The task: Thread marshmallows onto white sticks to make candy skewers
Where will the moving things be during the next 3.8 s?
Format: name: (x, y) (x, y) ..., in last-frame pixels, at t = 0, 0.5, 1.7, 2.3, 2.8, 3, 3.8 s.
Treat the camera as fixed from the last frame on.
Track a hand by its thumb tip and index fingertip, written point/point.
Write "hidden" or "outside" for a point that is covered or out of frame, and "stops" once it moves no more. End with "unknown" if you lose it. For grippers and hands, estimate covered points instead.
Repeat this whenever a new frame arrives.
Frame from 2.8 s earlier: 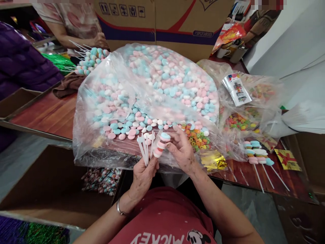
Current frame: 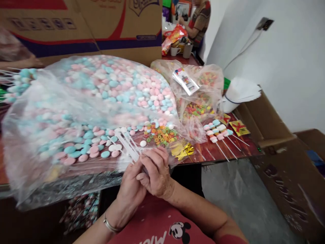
bunch of white sticks: (130, 147) (131, 161) (67, 171) (75, 169) (76, 169) (79, 170) (118, 158)
single white stick: hidden (145, 154) (89, 160) (94, 161) (94, 162) (97, 161) (127, 156)
white marshmallow: hidden hidden hidden (119, 146) (119, 153) (121, 151) (131, 143)
left hand: (146, 158)/(143, 163) (141, 170)/(144, 186) (90, 170)/(94, 172) (94, 168)/(98, 174) (95, 169)/(98, 174) (97, 170)/(101, 175) (119, 171)/(120, 182)
right hand: (134, 179)/(136, 158) (142, 164)/(144, 170) (113, 144)/(110, 143) (121, 145)/(118, 145) (120, 154)/(118, 155) (117, 155)/(116, 157) (130, 143)/(134, 140)

